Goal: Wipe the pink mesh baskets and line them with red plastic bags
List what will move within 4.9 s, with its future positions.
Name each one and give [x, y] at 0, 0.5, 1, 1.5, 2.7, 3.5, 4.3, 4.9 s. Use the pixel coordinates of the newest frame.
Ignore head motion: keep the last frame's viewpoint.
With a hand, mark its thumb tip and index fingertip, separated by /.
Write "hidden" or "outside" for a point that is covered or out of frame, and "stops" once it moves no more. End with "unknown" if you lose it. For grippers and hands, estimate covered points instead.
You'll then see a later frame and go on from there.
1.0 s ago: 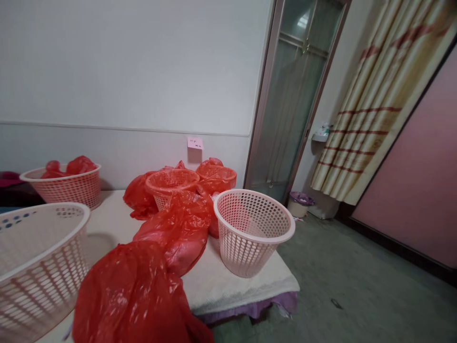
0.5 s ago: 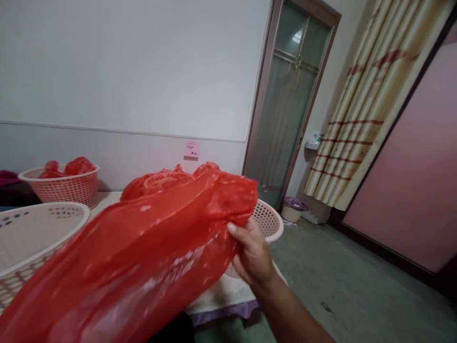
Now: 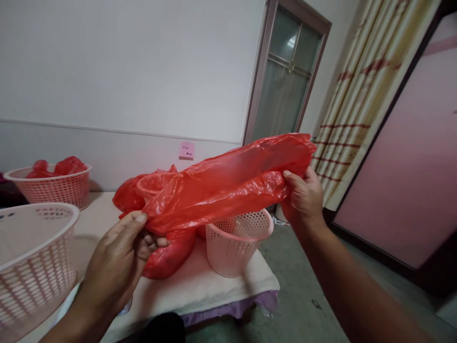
red plastic bag: [228, 183] [228, 209] [239, 220] [228, 238] [214, 267] [212, 272] [222, 260] [234, 232]
small pink mesh basket: [236, 240] [236, 240] [236, 240] [226, 199] [228, 231] [227, 231] [228, 249] [224, 250]
left hand: [151, 218]/[148, 222] [184, 220]/[180, 227] [209, 224]/[203, 232] [190, 240]/[190, 238] [204, 202]/[196, 208] [207, 202]/[198, 207] unknown
right hand: [283, 173]/[289, 165] [267, 193]/[269, 191] [266, 217]/[268, 213] [268, 229]/[266, 224] [266, 253]/[256, 241] [265, 254]/[255, 239] [267, 245]/[260, 236] [264, 238]/[260, 231]

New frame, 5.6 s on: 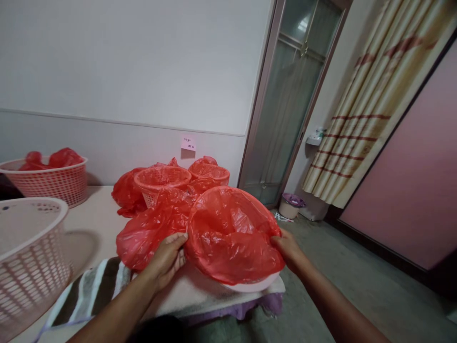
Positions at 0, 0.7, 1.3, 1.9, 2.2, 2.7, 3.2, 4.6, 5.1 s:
red plastic bag: [233, 236] [237, 229] [231, 225] [232, 227] [233, 230] [233, 230] [238, 248] hidden [247, 271]
small pink mesh basket: [232, 248] [232, 264] [226, 257] [227, 258] [227, 260] [227, 261] [235, 256] hidden [244, 270]
left hand: [190, 235]/[191, 239] [199, 235]/[202, 238] [200, 242]/[197, 239] [198, 243]/[196, 238] [198, 245]/[195, 240] [200, 242]/[198, 237] [199, 267]/[198, 259] unknown
right hand: [271, 243]/[265, 236] [275, 240]/[273, 235] [274, 238]/[276, 239] [271, 250]/[270, 240] [278, 254]/[278, 253] [267, 266]/[265, 266] [307, 267]/[309, 265] unknown

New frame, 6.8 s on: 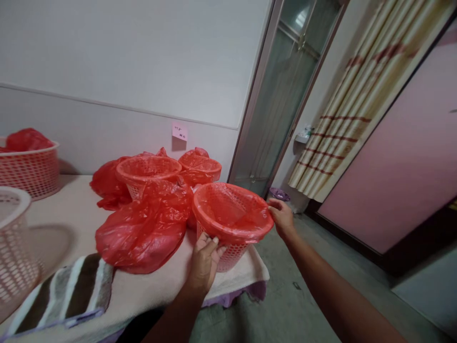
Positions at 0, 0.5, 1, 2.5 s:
right hand: [266, 205]/[267, 201] [261, 241]/[262, 242] [239, 286]/[238, 282] [258, 242]/[258, 238]

